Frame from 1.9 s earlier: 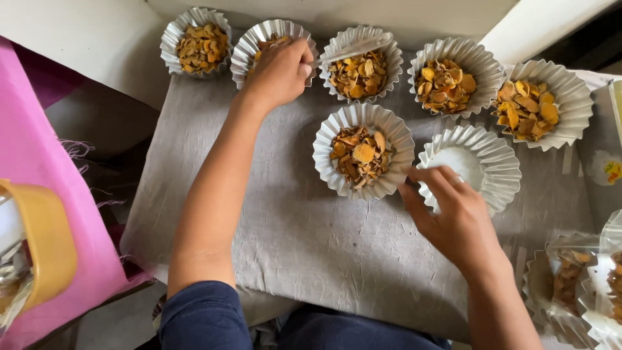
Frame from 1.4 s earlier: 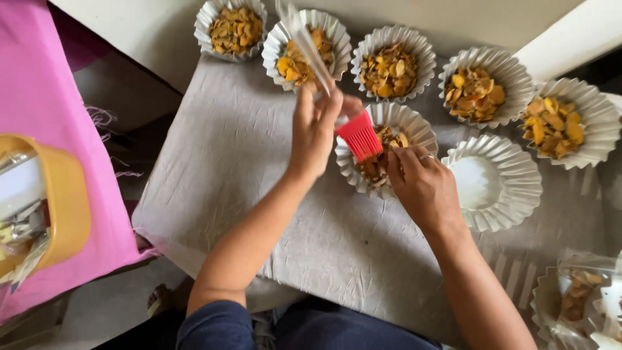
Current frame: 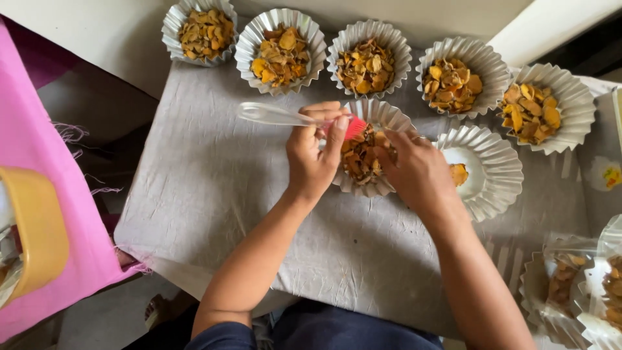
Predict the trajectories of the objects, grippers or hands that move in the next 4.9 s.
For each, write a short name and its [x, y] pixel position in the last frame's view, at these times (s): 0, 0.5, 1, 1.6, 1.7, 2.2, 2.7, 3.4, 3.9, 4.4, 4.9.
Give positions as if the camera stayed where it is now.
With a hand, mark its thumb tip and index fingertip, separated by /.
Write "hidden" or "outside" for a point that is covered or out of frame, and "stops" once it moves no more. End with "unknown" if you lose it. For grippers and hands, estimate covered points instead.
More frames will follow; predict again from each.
red silicone brush with clear handle: [303, 121] [325, 124] [349, 161] [304, 142] [303, 141] [310, 144] [309, 144] [304, 139] [311, 175] [285, 142] [289, 143]
dried turmeric slice: hidden [402, 141] [400, 149] [456, 173] [456, 173] hidden hidden hidden hidden hidden hidden
dried turmeric slice: hidden hidden hidden hidden hidden [398, 148] [455, 162] [456, 153] [456, 153] hidden hidden
left hand: [344, 119]/[342, 118] [359, 137]/[357, 127] [380, 150]/[376, 139] [356, 129]/[350, 119] [356, 129]/[350, 119] [363, 140]/[358, 133] [358, 138]/[354, 125] [356, 131]/[350, 123] [374, 155]/[367, 142] [343, 130]/[334, 117] [348, 134]/[341, 123]
right hand: [381, 151]/[389, 142] [418, 138]/[414, 135] [409, 142]/[406, 139] [380, 159]/[373, 154] [377, 162]/[378, 158] [411, 154]/[408, 149] [435, 153]/[433, 139] [376, 152]/[381, 139] [411, 152]/[404, 149] [419, 164]/[427, 149] [373, 147]/[378, 147]

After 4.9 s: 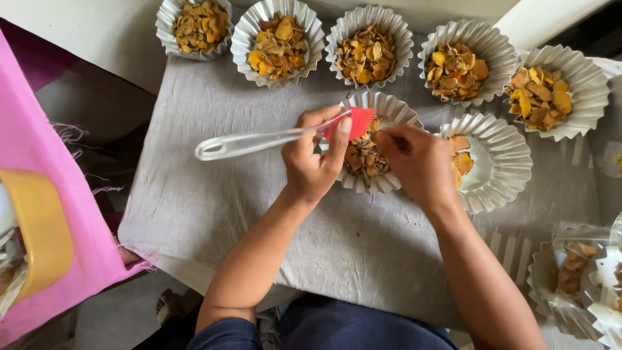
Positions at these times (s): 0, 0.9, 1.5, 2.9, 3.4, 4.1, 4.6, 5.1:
red silicone brush with clear handle: [288, 136] [300, 151] [303, 148] [306, 147] [300, 137] [308, 137] [327, 144] [319, 137]
left hand: [348, 124]/[340, 113] [355, 133]/[348, 115] [368, 138]/[361, 126] [371, 139]/[365, 127] [356, 129]/[352, 118] [358, 124]/[352, 115] [364, 136]/[361, 125] [364, 133]/[359, 120]
right hand: [375, 138]/[380, 138] [435, 154]/[447, 130] [395, 137]/[392, 130] [392, 146]/[400, 131] [440, 150]/[449, 140] [385, 143]/[392, 140] [394, 128]/[398, 125] [469, 145]/[466, 135]

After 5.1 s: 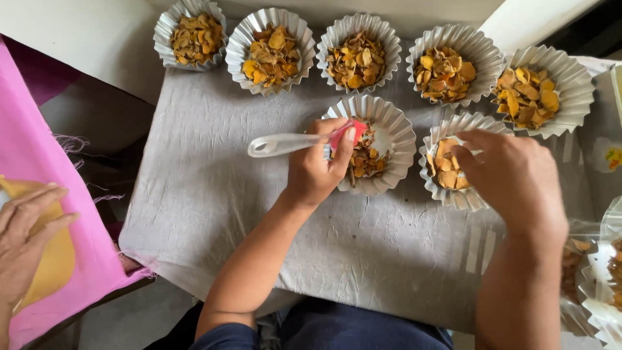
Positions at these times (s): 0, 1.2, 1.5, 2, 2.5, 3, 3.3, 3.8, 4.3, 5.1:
red silicone brush with clear handle: [309, 141] [289, 138] [282, 135] [309, 140] [282, 141] [276, 141] [294, 145] [285, 148] [277, 144] [300, 166]
dried turmeric slice: hidden hidden hidden hidden hidden hidden [383, 142] [440, 143] hidden hidden
left hand: [351, 136]/[347, 124] [343, 128]/[336, 119] [337, 124]/[331, 116] [353, 138]/[351, 133] [337, 130]/[333, 119] [332, 124]/[326, 116] [353, 139]/[347, 130] [345, 132]/[341, 120] [328, 122]/[321, 113] [357, 148]/[352, 137]
right hand: [456, 145]/[453, 136] [448, 169]/[464, 174] [355, 168]/[362, 159] [384, 149]/[382, 151] [462, 154]/[466, 163] [362, 139]/[366, 133] [377, 152]/[378, 143] [447, 159]/[448, 155] [356, 148]/[363, 141] [415, 151]/[412, 140]

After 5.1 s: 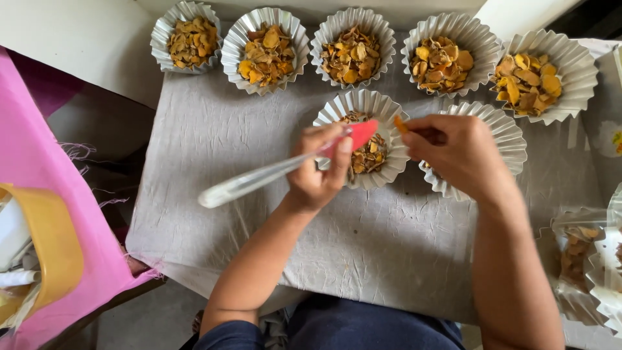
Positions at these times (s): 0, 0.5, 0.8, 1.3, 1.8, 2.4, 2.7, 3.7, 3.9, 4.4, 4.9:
red silicone brush with clear handle: [294, 163] [264, 150] [269, 146] [282, 141] [300, 126] [283, 149] [283, 142] [293, 141] [314, 151] [277, 140] [281, 142]
dried turmeric slice: hidden hidden hidden hidden hidden hidden hidden [386, 136] [398, 142] hidden hidden
left hand: [349, 142]/[344, 132] [320, 125]/[311, 115] [323, 123]/[313, 113] [336, 124]/[328, 114] [347, 128]/[342, 123] [341, 133]/[332, 121] [337, 130]/[331, 117] [347, 133]/[341, 122] [363, 143]/[357, 132] [333, 127]/[325, 115] [340, 136]/[333, 126]
right hand: [409, 143]/[406, 132] [371, 137]/[373, 130] [356, 148]/[366, 143] [361, 155]/[371, 145] [382, 148]/[382, 135] [388, 127]/[380, 122] [463, 146]/[474, 132] [395, 143]/[391, 135] [407, 148]/[403, 137] [414, 139]/[411, 126] [383, 143]/[383, 138]

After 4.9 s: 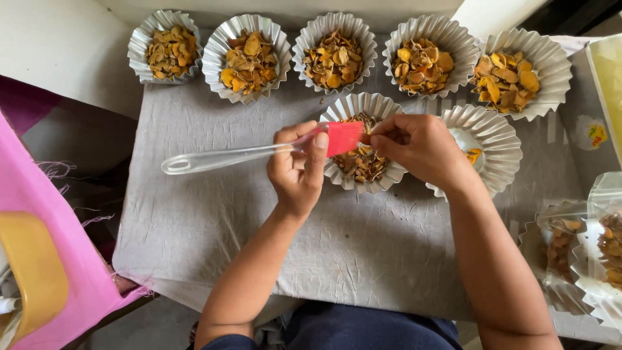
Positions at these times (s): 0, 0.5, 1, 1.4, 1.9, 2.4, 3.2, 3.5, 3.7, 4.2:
red silicone brush with clear handle: [267, 151] [271, 150] [252, 145] [295, 151] [273, 153] [266, 151] [277, 149] [260, 151] [257, 149] [306, 150]
dried turmeric slice: [366, 138] [473, 152] hidden hidden hidden hidden hidden hidden hidden hidden
left hand: [326, 142]/[319, 132] [321, 132]/[315, 121] [309, 127]/[300, 117] [340, 138]/[333, 129] [325, 134]/[318, 124] [322, 133]/[315, 123] [330, 139]/[323, 127] [316, 132]/[307, 121] [312, 128]/[302, 117] [346, 141]/[338, 133]
right hand: [370, 146]/[370, 140] [455, 155]/[470, 140] [353, 138]/[351, 132] [376, 142]/[377, 140] [411, 153]/[412, 150] [367, 154]/[366, 146] [464, 155]/[463, 143] [387, 144]/[381, 136] [342, 147]/[344, 143] [376, 126]/[376, 116]

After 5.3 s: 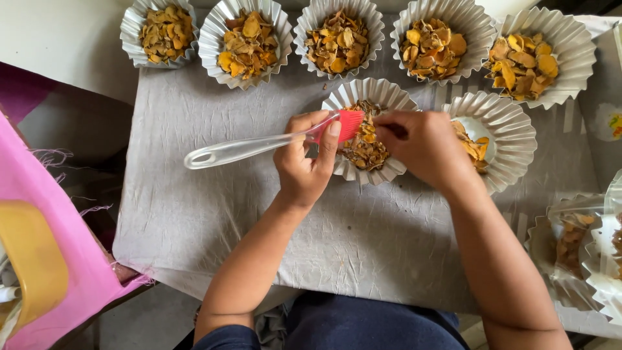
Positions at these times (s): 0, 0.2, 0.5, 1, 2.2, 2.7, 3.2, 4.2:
red silicone brush with clear handle: [278, 141] [297, 150] [279, 139] [278, 138] [270, 138] [289, 143] [284, 145] [282, 148]
left hand: [337, 127]/[327, 115] [349, 133]/[342, 123] [336, 122]/[330, 114] [334, 120]/[326, 110] [326, 123]/[319, 113] [340, 128]/[333, 118] [336, 128]/[329, 114] [341, 130]/[331, 119]
right hand: [376, 135]/[373, 127] [386, 129]/[379, 117] [448, 132]/[441, 122] [371, 142]/[381, 143] [368, 137]/[377, 133] [381, 132]/[380, 115] [486, 137]/[475, 135] [378, 144]/[375, 136]

